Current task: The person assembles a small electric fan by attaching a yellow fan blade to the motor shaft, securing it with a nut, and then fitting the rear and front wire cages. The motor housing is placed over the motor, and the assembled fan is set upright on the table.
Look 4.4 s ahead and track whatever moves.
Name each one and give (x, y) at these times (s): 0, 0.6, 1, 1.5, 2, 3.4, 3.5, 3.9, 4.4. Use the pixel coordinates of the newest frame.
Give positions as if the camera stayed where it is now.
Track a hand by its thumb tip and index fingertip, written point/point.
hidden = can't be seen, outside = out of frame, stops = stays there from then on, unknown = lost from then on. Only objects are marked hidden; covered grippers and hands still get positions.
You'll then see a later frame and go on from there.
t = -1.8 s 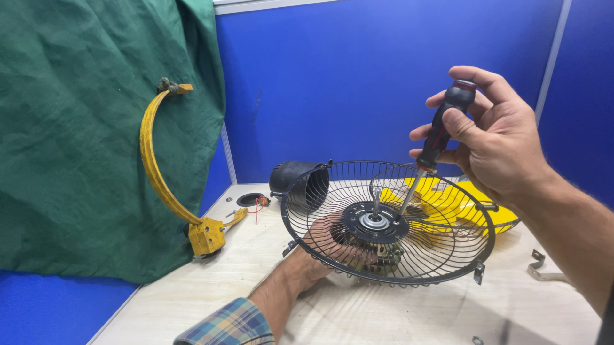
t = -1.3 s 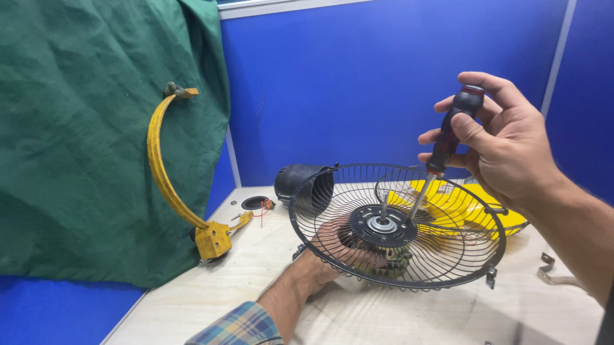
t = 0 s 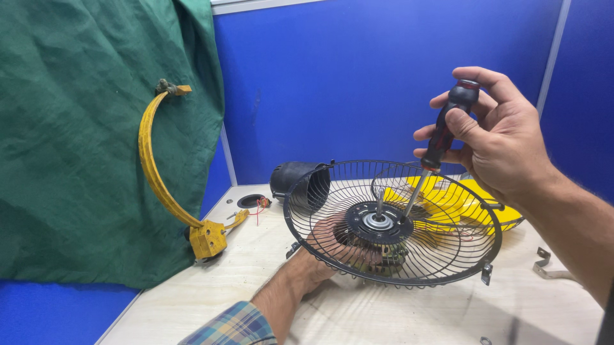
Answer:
black and red screwdriver: (437, 149) (439, 147) (439, 147) (418, 147) (413, 148) (420, 146) stops
left hand: (382, 259)/(375, 224) (382, 258)/(375, 230) (382, 258)/(373, 226) (376, 253)/(374, 227) (373, 256)/(370, 231) (371, 250)/(374, 219) (375, 254)/(376, 222) stops
right hand: (451, 114)/(454, 77) (453, 111)/(459, 75) (453, 113)/(459, 76) (432, 117)/(422, 78) (419, 125)/(412, 76) (424, 123)/(421, 78) (429, 117)/(410, 74) (427, 120)/(410, 69) (430, 130)/(416, 82)

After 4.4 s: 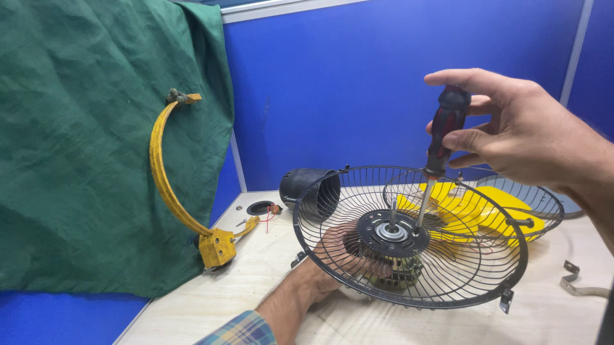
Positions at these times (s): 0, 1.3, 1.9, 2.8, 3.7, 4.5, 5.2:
left hand: (389, 266)/(389, 234) (389, 269)/(389, 229) (392, 269)/(390, 230) (405, 282)/(396, 234) (390, 258)/(391, 232) (383, 248)/(386, 220) (386, 249)/(383, 232)
right hand: (448, 135)/(432, 85) (439, 131)/(436, 74) (442, 130)/(429, 75) (450, 126)/(449, 76) (458, 120)/(445, 80) (456, 119)/(452, 82) (453, 120)/(452, 84)

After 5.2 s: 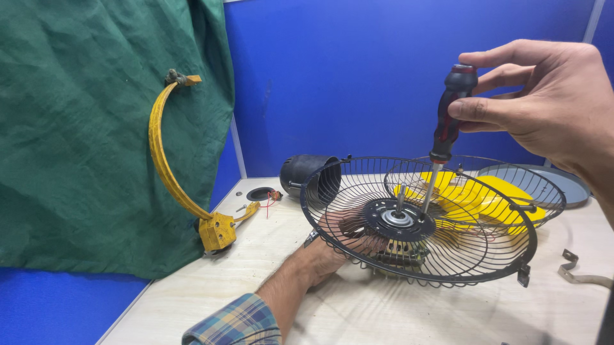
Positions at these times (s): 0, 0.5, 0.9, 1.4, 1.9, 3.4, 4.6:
black and red screwdriver: (443, 140) (495, 82) (610, 152) (607, 244) stops
yellow fan blade: (464, 197) (464, 197) (464, 197) (464, 197) (457, 202) (507, 108) (407, 182)
left hand: (385, 238)/(383, 221) (388, 243)/(389, 221) (403, 279)/(394, 224) (401, 273)/(391, 228) (399, 276)/(389, 224) (373, 260)/(365, 220) (377, 244)/(372, 217)
right hand: (458, 106)/(458, 69) (513, 65)/(525, 24) (585, 138)/(579, 124) (563, 202)/(565, 188) (458, 222)/(448, 202) (533, 114)/(534, 103) (434, 166)/(423, 162)

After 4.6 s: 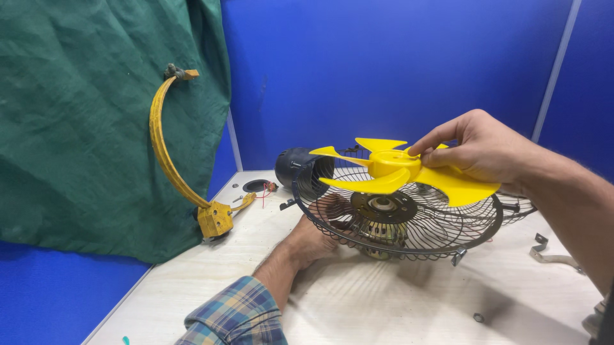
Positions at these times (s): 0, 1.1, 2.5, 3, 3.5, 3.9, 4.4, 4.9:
yellow fan blade: (394, 165) (385, 176) (380, 185) (387, 186) (387, 184) (383, 184) (381, 185) (383, 192)
front wire cage with round badge: (470, 195) (470, 195) (470, 195) (470, 195) (470, 195) (476, 169) (482, 192) (482, 192)
left hand: (368, 229)/(364, 205) (363, 224)/(363, 211) (361, 228)/(365, 216) (367, 235)/(368, 210) (362, 229)/(364, 214) (357, 224)/(359, 215) (358, 225)/(365, 215) (368, 229)/(374, 214)
right hand: (420, 156)/(411, 152) (397, 183)/(400, 172) (388, 188)/(393, 163) (413, 156)/(410, 138) (479, 185)/(480, 176) (447, 205)/(445, 194) (461, 186)/(468, 172) (387, 169)/(385, 158)

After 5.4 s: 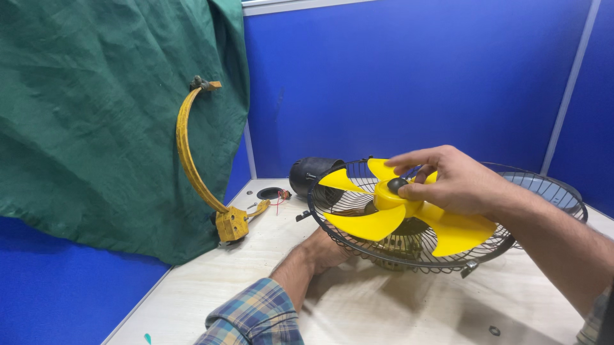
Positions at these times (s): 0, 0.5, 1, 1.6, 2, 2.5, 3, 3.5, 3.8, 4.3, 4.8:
front wire cage with round badge: (499, 203) (499, 203) (499, 203) (504, 210) (493, 198) (508, 142) (516, 74) (415, 160) (413, 179) (413, 190) (405, 199)
left hand: (380, 235)/(384, 224) (382, 241)/(386, 218) (377, 243)/(383, 221) (375, 240)/(379, 221) (373, 239)/(375, 232) (374, 254)/(376, 230) (371, 242)/(375, 230) (377, 250)/(381, 229) (374, 242)/(379, 230) stops
right hand: (396, 191)/(392, 172) (391, 190)/(400, 184) (432, 155)/(437, 155) (478, 251)/(454, 207) (475, 221)/(476, 214) (526, 138)/(517, 136) outside (501, 121)/(486, 125) (484, 126)/(472, 136) (467, 149)/(471, 154) (452, 186)/(433, 155)

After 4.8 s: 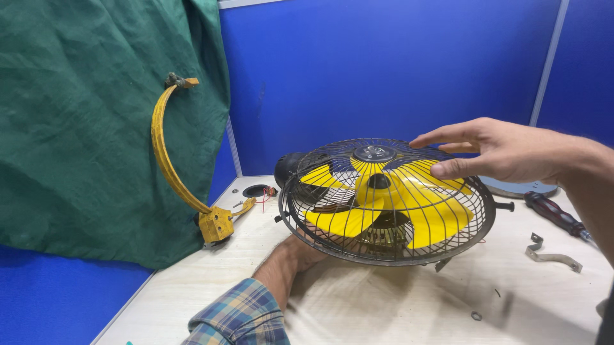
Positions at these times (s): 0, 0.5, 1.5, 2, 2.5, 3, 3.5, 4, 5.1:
front wire cage with round badge: (383, 190) (389, 178) (389, 186) (389, 185) (389, 182) stops
right hand: (432, 175)/(415, 145) (430, 160)/(426, 141) (466, 157)/(451, 154) (464, 157)/(458, 163) (464, 153)/(456, 167) (457, 150)/(448, 161) (456, 151)/(448, 158) (462, 154)/(456, 165) (484, 159)/(473, 164)

